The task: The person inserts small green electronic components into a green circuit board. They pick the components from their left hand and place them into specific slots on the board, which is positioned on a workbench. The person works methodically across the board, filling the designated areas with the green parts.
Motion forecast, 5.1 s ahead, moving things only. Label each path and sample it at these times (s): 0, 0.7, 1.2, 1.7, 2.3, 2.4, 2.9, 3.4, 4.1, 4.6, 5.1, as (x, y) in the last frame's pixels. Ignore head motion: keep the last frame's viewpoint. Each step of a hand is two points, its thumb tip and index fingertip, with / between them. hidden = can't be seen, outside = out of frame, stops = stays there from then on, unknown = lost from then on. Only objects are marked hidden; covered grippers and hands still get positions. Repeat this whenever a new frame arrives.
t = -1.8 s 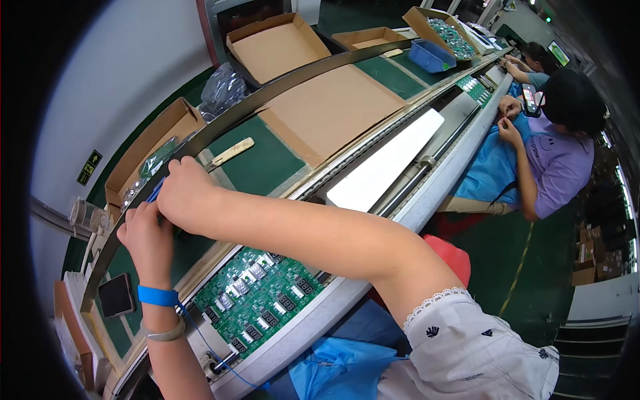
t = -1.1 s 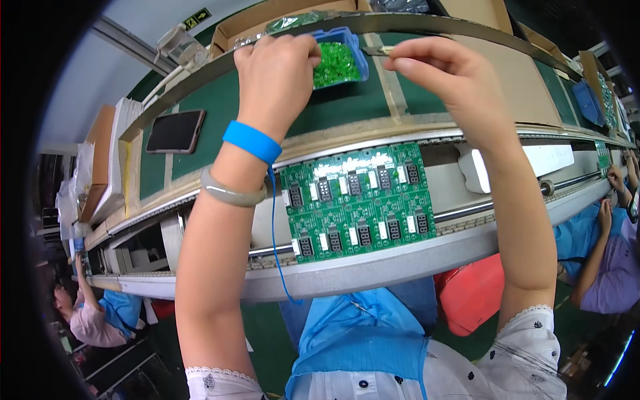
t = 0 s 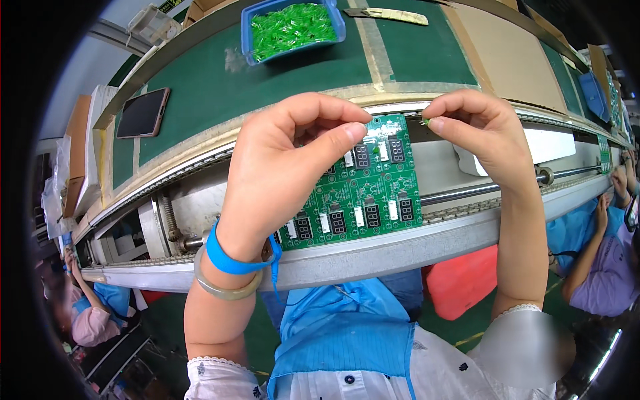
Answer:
small green LED: (425, 122) (410, 142) (407, 142) (406, 144) stops
small green LED: (368, 124) (371, 126) (371, 126) (369, 116) (365, 103) (349, 91) (299, 98) (319, 111) (322, 115) (323, 118) (326, 119)
small green LED: hidden hidden hidden hidden hidden hidden hidden (313, 4) (402, 102) (395, 113) (390, 128)
right hand: (434, 124)/(423, 113) (424, 141)/(412, 118) (424, 140)/(414, 122) (425, 140)/(413, 121) (422, 105)/(414, 85) (387, 75)/(382, 58) (297, 19)/(297, 19) outside (409, 100)/(389, 84) (397, 112)/(388, 101) (396, 127)/(386, 117)

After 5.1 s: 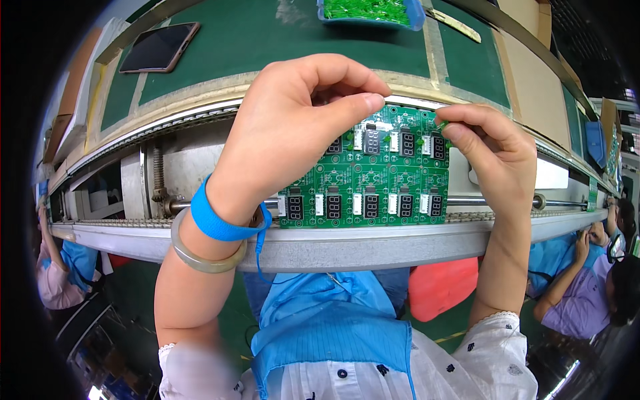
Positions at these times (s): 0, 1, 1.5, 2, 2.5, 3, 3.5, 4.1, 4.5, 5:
small green LED: (386, 98) (397, 102) (401, 103) (403, 103) (404, 103) (405, 104) (403, 104) (406, 105) stops
small green LED: (441, 125) (421, 151) (420, 149) (420, 149) (421, 149) (421, 149) (421, 143) (421, 148) stops
left hand: (373, 105)/(375, 92) (380, 108)/(383, 98) (381, 110)/(387, 99) (384, 110)/(390, 99) (385, 111)/(391, 99) (384, 110)/(390, 99) (382, 111)/(385, 100) (382, 112)/(389, 102) (385, 112)/(392, 99) (385, 111)/(392, 98)
right hand: (447, 127)/(441, 114) (437, 154)/(437, 146) (440, 153)/(435, 144) (439, 156)/(433, 144) (441, 157)/(440, 147) (444, 156)/(440, 146) (446, 151)/(442, 141) (439, 155)/(437, 147) stops

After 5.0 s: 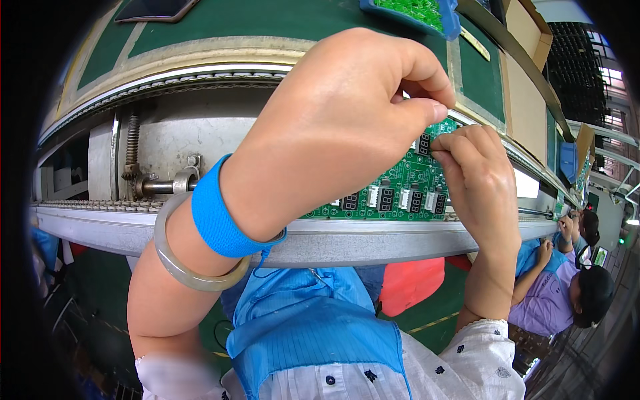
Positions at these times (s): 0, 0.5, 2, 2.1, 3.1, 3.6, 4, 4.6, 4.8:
small green LED: (449, 110) (430, 113) (391, 142) (392, 141) (398, 141) (398, 140) (399, 141) (407, 143) (407, 143)
left hand: (428, 109)/(431, 98) (415, 116)/(415, 105) (375, 135)/(384, 128) (375, 136)/(384, 128) (381, 139)/(392, 133) (383, 136)/(390, 131) (380, 132)/(392, 128) outside outside
right hand: (444, 155)/(443, 148) (490, 123)/(492, 114) (506, 139)/(507, 124) (506, 139)/(507, 125) (501, 143)/(502, 130) (500, 144)/(500, 133) (505, 134)/(504, 126) (454, 14)/(450, 12) (434, 9)/(432, 11)

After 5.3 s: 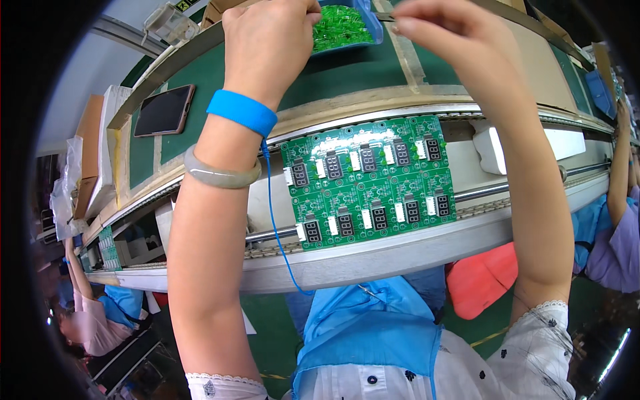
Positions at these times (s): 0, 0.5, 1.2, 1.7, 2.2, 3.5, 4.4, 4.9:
small green LED: (394, 22) (468, 134) (446, 145) (441, 152) (448, 137) hidden hidden hidden
small green LED: hidden hidden hidden (323, 24) (278, 99) (292, 148) (298, 158) (305, 163)
small green LED: hidden hidden hidden hidden hidden (370, 45) (396, 140) (387, 167)
left hand: (314, 13)/(311, 15) (315, 16)/(311, 12) (321, 7)/(318, 8) (316, 35)/(314, 25) (262, 110)/(275, 90) (283, 155)/(290, 140) (291, 164)/(297, 149) (296, 166)/(299, 153)
right hand: (410, 28)/(405, 18) (473, 136)/(465, 122) (459, 152)/(456, 146) (456, 158)/(451, 150) (457, 144)/(463, 137) (352, 45)/(340, 39) (371, 151)/(358, 135) (377, 176)/(360, 169)

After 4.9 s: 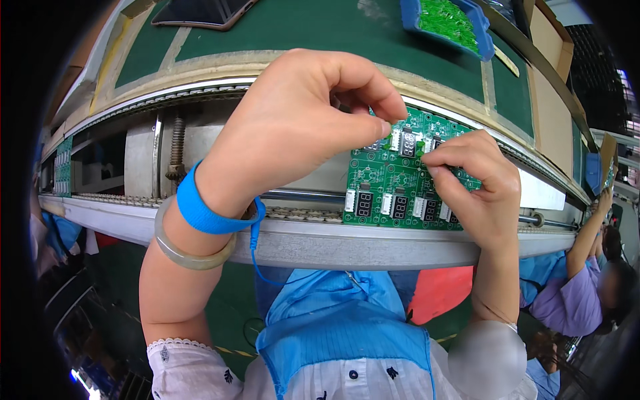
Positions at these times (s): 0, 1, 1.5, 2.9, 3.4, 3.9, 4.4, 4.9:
small green LED: (391, 128) (395, 133) (393, 134) (388, 156) (394, 148) hidden hidden hidden
left hand: (378, 127)/(386, 115) (385, 131)/(394, 116) (384, 135)/(390, 117) (360, 155)/(386, 150) (376, 146)/(396, 133) (432, 4)/outside outside (472, 87)/(470, 77)
right hand: (438, 170)/(432, 158) (434, 166)/(431, 148) (442, 166)/(439, 141) (469, 153)/(472, 135) (476, 150)/(478, 135) (473, 25)/(468, 22) (463, 10)/(458, 7) (513, 116)/(504, 103)

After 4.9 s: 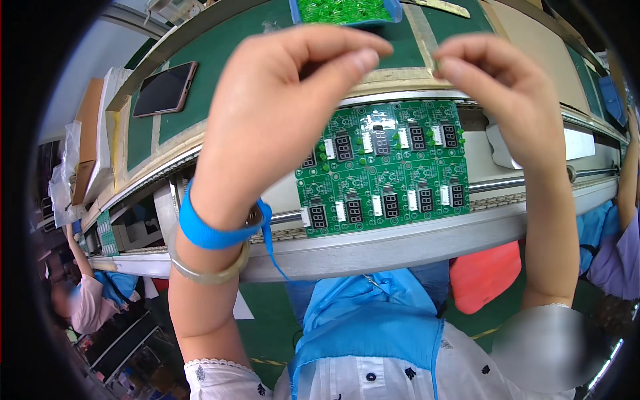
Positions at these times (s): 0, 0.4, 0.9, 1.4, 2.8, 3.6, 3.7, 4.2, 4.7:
small green LED: (437, 66) (459, 136) (454, 141) (445, 148) (454, 133) stops
small green LED: (378, 56) (404, 134) (405, 142) (401, 144) (403, 150) (398, 153) stops
left hand: (363, 64)/(371, 52) (395, 143)/(408, 121) (392, 152)/(397, 134) (386, 152)/(392, 134) (387, 155)/(394, 142) (374, 158)/(392, 146) stops
right hand: (448, 66)/(435, 56) (466, 140)/(457, 122) (456, 144)/(450, 129) (449, 152)/(452, 141) (459, 137)/(468, 129) (463, 138)/(472, 130) stops

